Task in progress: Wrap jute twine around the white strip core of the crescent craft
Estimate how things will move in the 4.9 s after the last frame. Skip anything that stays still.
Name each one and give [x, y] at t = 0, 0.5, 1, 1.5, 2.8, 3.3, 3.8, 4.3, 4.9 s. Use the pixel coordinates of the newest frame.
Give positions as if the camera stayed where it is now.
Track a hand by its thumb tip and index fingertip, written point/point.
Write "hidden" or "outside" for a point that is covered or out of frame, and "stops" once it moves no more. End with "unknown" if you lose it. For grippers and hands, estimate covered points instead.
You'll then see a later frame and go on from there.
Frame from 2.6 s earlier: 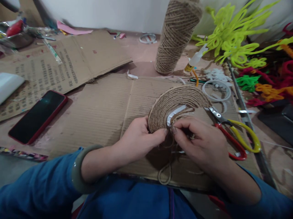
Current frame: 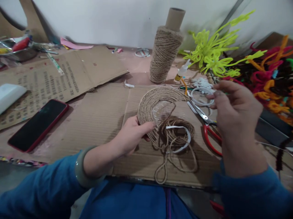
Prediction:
crescent-shaped jute twine craft: [147, 106] [155, 122] [151, 147] [149, 143] [154, 149] [151, 153] stops
left hand: [159, 123]/[156, 127] [165, 128]/[162, 128] [164, 142]/[160, 139] [162, 127]/[160, 122] [162, 134]/[158, 136] [163, 137]/[159, 136] [164, 134]/[159, 136] [164, 137]/[158, 137] [164, 137]/[159, 137]
right hand: [213, 93]/[213, 83] [185, 108]/[183, 102] [172, 125]/[165, 121] [166, 125]/[162, 124] [163, 128]/[165, 132] [163, 130]/[165, 136] [164, 128]/[165, 137] [164, 129]/[165, 136] [162, 129]/[162, 134]

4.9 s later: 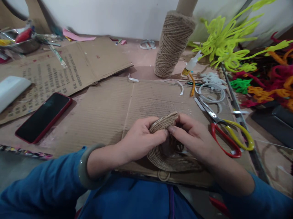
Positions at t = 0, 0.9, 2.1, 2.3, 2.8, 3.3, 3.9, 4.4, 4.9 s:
crescent-shaped jute twine craft: [157, 152] [156, 152] [157, 155] [156, 155] [158, 153] [161, 154] [157, 144] [157, 138] [148, 120]
tangled bundle of jute twine: [177, 145] [177, 145] [177, 145] [177, 145] [177, 145] [177, 145] [177, 145] [183, 129] [194, 114]
left hand: [170, 135]/[165, 135] [169, 131]/[163, 135] [169, 131]/[165, 134] [171, 131]/[164, 133] [172, 125]/[163, 128] [167, 137]/[163, 132] [160, 123]/[157, 122] [157, 118]/[157, 116] [141, 98]/[141, 96]
right hand: [168, 126]/[167, 131] [171, 127]/[169, 133] [170, 126]/[168, 135] [170, 125]/[169, 134] [170, 127]/[171, 132] [169, 128]/[170, 135] [181, 126]/[175, 128] [199, 114]/[193, 108] [224, 93]/[217, 87]

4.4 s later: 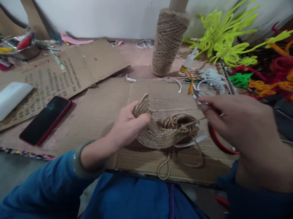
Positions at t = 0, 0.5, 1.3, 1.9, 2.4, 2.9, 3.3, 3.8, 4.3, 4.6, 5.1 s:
crescent-shaped jute twine craft: [155, 136] [145, 118] [141, 154] [129, 148] stops
tangled bundle of jute twine: [181, 127] [193, 111] [182, 116] stops
left hand: [154, 117]/[154, 115] [138, 97]/[137, 95] [133, 134]/[136, 127] [129, 136]/[131, 130] [127, 137]/[130, 132] [126, 139]/[129, 133] [125, 138]/[129, 133] [126, 138]/[128, 136] [127, 138]/[131, 133] stops
right hand: [197, 111]/[191, 105] [223, 89]/[216, 82] [165, 139]/[159, 131] [141, 151]/[137, 140] [139, 151]/[134, 135] [138, 151]/[134, 138] [141, 152]/[132, 138] [137, 154]/[130, 141] [139, 150]/[134, 139] [139, 150]/[133, 138] [135, 153]/[131, 140]

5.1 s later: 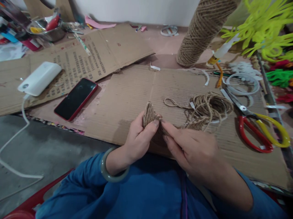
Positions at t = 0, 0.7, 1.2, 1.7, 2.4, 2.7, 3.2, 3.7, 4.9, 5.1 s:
crescent-shaped jute twine craft: [157, 131] [157, 131] [157, 131] [157, 132] [156, 134] [158, 136] [160, 140] [160, 136] [191, 100] [189, 99]
left hand: [157, 120]/[159, 118] [158, 118]/[158, 120] [158, 117]/[157, 119] [158, 118]/[155, 120] [158, 118]/[155, 112] [160, 120]/[157, 112] [164, 124]/[160, 115] [166, 120]/[162, 111] [207, 107]/[202, 104] [207, 101]/[202, 101]
right hand: [167, 136]/[161, 124] [167, 139]/[160, 125] [168, 141]/[159, 127] [166, 142]/[158, 129] [171, 142]/[162, 133] [179, 144]/[164, 135] [185, 145]/[171, 143] [192, 144]/[171, 142] [213, 112]/[195, 107] [214, 112]/[196, 107]

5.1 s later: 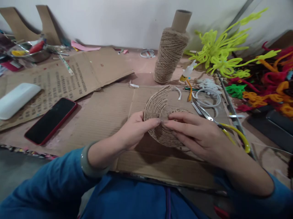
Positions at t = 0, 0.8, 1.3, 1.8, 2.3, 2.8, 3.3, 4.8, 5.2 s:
crescent-shaped jute twine craft: [156, 118] [154, 118] [154, 119] [161, 131] stops
left hand: [167, 121]/[167, 119] [165, 119]/[165, 117] [167, 121]/[166, 115] [171, 137]/[172, 132] [168, 133]/[166, 133] [167, 135]/[165, 134] [168, 135]/[167, 134] [169, 135]/[170, 133] [170, 136]/[172, 131]
right hand: [177, 129]/[163, 124] [175, 131]/[163, 129] [174, 135]/[162, 131] [170, 123]/[170, 124] [168, 123]/[169, 124] [164, 126]/[171, 126] [169, 117]/[174, 128] [169, 116]/[172, 127] [171, 115]/[173, 122]

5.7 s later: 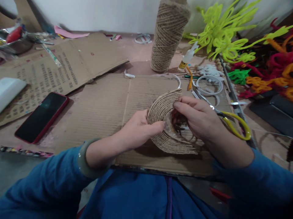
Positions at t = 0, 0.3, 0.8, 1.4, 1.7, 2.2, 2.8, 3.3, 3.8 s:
crescent-shaped jute twine craft: [157, 123] [157, 123] [158, 123] [158, 124] [156, 122] [158, 124] [155, 120] [150, 106] [145, 103]
left hand: [168, 126]/[169, 124] [168, 126]/[171, 121] [169, 128]/[171, 125] [168, 128]/[169, 125] [167, 124]/[170, 121] [167, 127]/[165, 124] [168, 121]/[167, 119] [160, 104]/[163, 106] [158, 104]/[159, 101]
right hand: [170, 104]/[173, 113] [174, 99]/[174, 112] [170, 101]/[175, 115] [166, 106]/[172, 116] [171, 98]/[176, 118] [160, 112]/[170, 118] [178, 96]/[169, 117] [166, 120]/[158, 119] [167, 122]/[157, 112]

